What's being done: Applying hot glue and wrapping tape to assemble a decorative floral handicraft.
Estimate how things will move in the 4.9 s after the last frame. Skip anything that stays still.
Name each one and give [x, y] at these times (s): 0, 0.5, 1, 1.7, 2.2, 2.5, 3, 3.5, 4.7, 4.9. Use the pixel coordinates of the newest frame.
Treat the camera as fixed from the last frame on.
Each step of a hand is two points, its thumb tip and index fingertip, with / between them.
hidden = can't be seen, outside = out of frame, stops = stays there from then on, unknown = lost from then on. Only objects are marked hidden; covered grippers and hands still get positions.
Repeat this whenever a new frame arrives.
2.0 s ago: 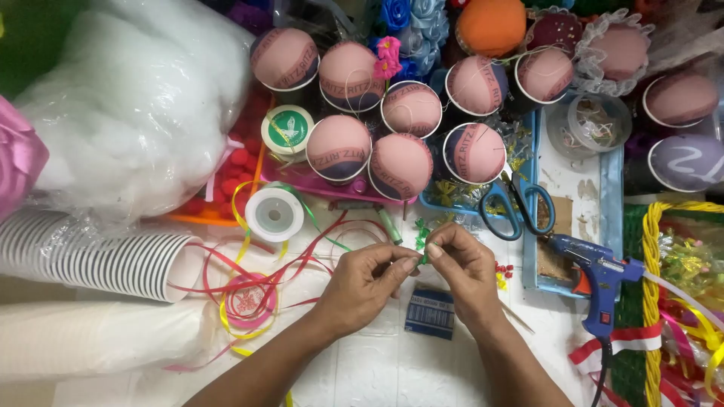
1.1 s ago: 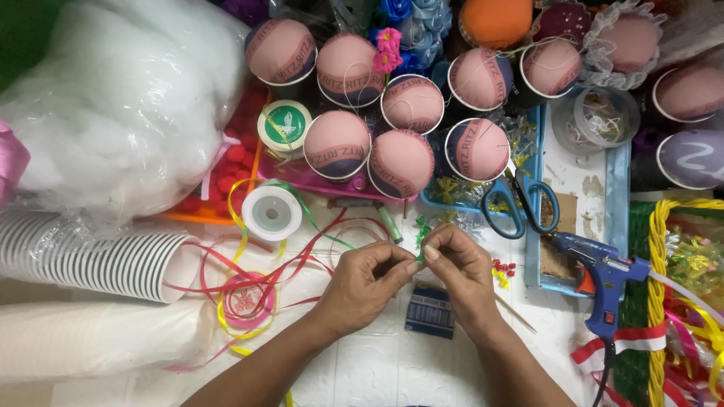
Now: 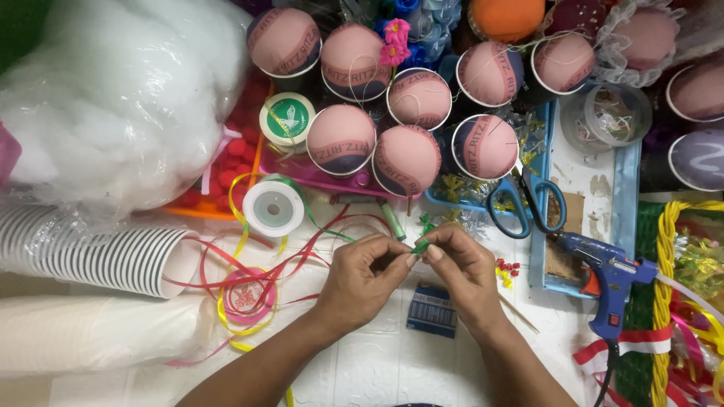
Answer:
thin green ribbon: [420, 246] [427, 241] [529, 182] [611, 204] [547, 188] [507, 178] [498, 192] [493, 195] [487, 193] [484, 196]
left hand: [412, 256]/[411, 262] [423, 266]/[423, 255] [394, 212]/[394, 209] [339, 214]/[328, 195] [318, 233]/[322, 189] [374, 207]/[381, 189] [486, 215]/[489, 206] [485, 208]/[477, 224] [469, 194]/[480, 210] [470, 191]/[485, 201]
right hand: [429, 249]/[420, 247] [436, 238]/[436, 247] [575, 175]/[568, 181] outside unknown

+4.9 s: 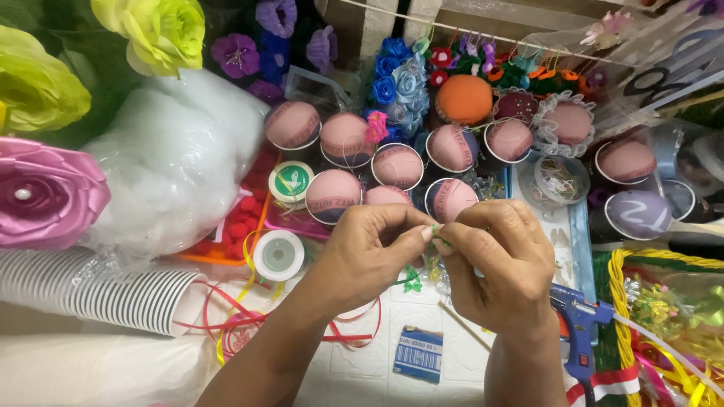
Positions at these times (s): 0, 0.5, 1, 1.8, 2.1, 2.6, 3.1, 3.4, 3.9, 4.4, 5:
thin green ribbon: [438, 233] [421, 212] [421, 214] [433, 229] [432, 226] [443, 227] [443, 221] [439, 218] [449, 219] stops
left hand: [429, 230]/[443, 238] [419, 227]/[432, 215] [418, 223]/[432, 209] [430, 238]/[440, 191] [428, 238]/[436, 181] [432, 238]/[441, 182] [437, 239]/[442, 236] [434, 231]/[437, 231] [437, 246]/[443, 236] [429, 236]/[435, 244] [425, 237]/[435, 227]
right hand: [449, 231]/[442, 231] [458, 224]/[427, 208] [448, 216]/[447, 212] [445, 222]/[444, 235] [447, 228]/[424, 216] [437, 230]/[440, 236] [445, 222]/[445, 227] [447, 223]/[429, 208] [449, 217]/[451, 222] [442, 213]/[439, 223] [441, 216]/[444, 226]

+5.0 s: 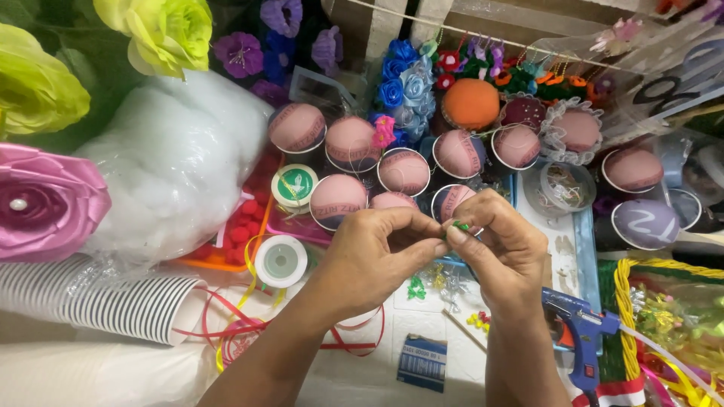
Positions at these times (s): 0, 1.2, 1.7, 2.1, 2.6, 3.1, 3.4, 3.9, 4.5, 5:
thin green ribbon: [459, 227] [443, 227] [448, 231] [445, 229] [446, 225] [439, 217] [449, 220] [455, 222] [450, 228] [428, 222]
left hand: [437, 248]/[447, 237] [435, 242]/[439, 235] [438, 247]/[440, 242] [440, 248]/[443, 241] [437, 244]/[438, 239] [427, 235]/[430, 231] [435, 236]/[434, 234] [434, 243]/[440, 244] [431, 229]/[439, 240] [423, 215]/[441, 215]
right hand: [454, 227]/[456, 237] [463, 229]/[453, 229] [459, 234]/[452, 237] [461, 234]/[452, 237] [447, 229]/[443, 235] [444, 227]/[433, 229] [444, 222]/[439, 228] [452, 218]/[451, 231] [447, 222]/[446, 227] [447, 220]/[431, 217]

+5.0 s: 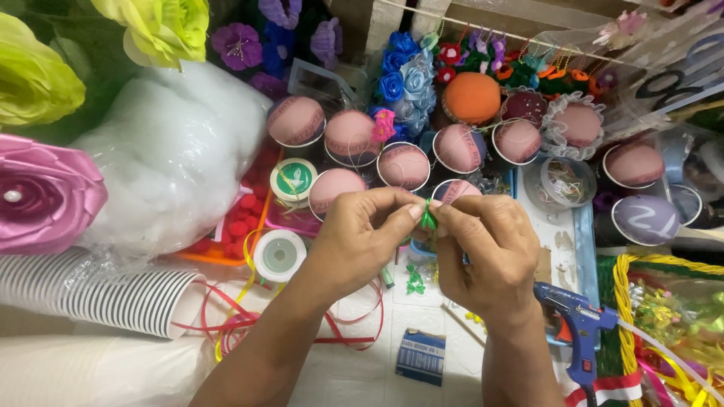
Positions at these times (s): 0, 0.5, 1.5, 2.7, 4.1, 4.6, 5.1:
thin green ribbon: [428, 216] [426, 201] [443, 217] [455, 222] [436, 224] [425, 213] [431, 221]
left hand: [422, 209]/[440, 209] [426, 209]/[433, 195] [432, 228]/[433, 172] [443, 236]/[451, 239] [433, 224]/[442, 219] [439, 232]/[436, 219] [430, 230]/[432, 220]
right hand: [447, 213]/[430, 211] [455, 214]/[425, 201] [449, 221]/[430, 211] [458, 214]/[455, 215] [446, 222]/[433, 217] [454, 218]/[431, 216] [443, 221]/[433, 202]

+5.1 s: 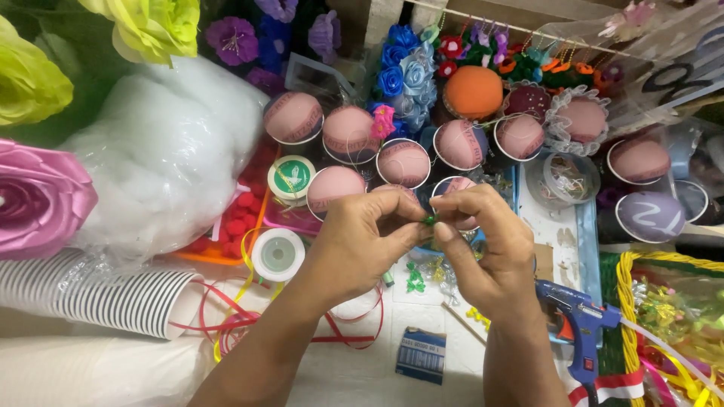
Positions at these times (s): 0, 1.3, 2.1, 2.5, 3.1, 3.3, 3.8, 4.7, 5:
thin green ribbon: [430, 220] [428, 223] [433, 249] [395, 340] [374, 361] [368, 357] [360, 346] [365, 345] [367, 340]
blue-handled scissors: hidden hidden hidden [488, 250] [488, 250] [488, 250] [488, 250] [537, 236] [554, 243]
left hand: [429, 229]/[431, 219] [423, 236]/[427, 237] [421, 277]/[430, 273] [392, 352]/[408, 370] [376, 365]/[389, 370] [374, 363]/[386, 366] [367, 358]/[372, 364] [363, 358]/[369, 367] [365, 352]/[367, 362]
right hand: [442, 221]/[432, 201] [428, 230]/[424, 218] [453, 234]/[455, 249] [411, 349]/[404, 350] [383, 393]/[381, 383] [375, 398]/[370, 381] [440, 354]/[435, 336] [553, 266]/[563, 258] [577, 277]/[615, 272]

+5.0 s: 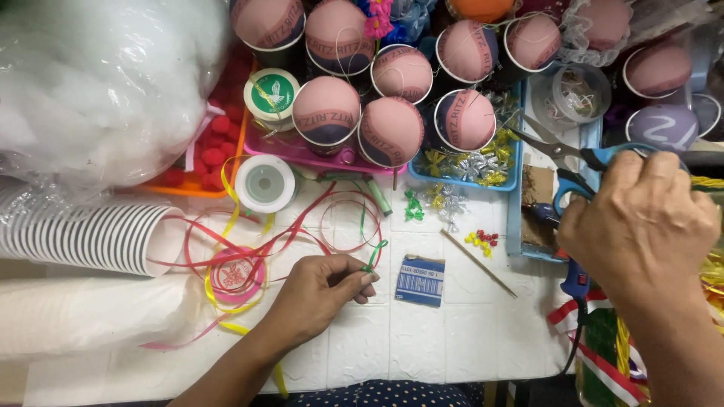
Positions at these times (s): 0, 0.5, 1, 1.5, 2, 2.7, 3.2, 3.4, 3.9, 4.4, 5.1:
thin green ribbon: [371, 265] [375, 269] [378, 275] [371, 273] [366, 275] [400, 243] [408, 232] [409, 235] [405, 244] [403, 248] hidden
blue-handled scissors: [571, 155] [448, 326] [425, 328] [420, 325] [416, 324] [531, 182] [500, 171] stops
left hand: [370, 276]/[373, 287] [379, 281]/[381, 292] [382, 289]/[381, 303] [378, 286]/[379, 298] [372, 285]/[369, 297] [405, 252]/[411, 260] [415, 242]/[420, 248] [413, 243]/[419, 247] [412, 254]/[414, 260] [403, 245]/[415, 249] [395, 244]/[404, 239]
right hand: [592, 191]/[633, 183] [468, 356]/[452, 341] [437, 357]/[428, 363] [432, 356]/[427, 361] [429, 353]/[428, 358] [532, 205]/[548, 208] [500, 184]/[504, 179] [440, 231]/[424, 224] [412, 241]/[400, 239] [406, 228]/[404, 236] [401, 219]/[401, 233]

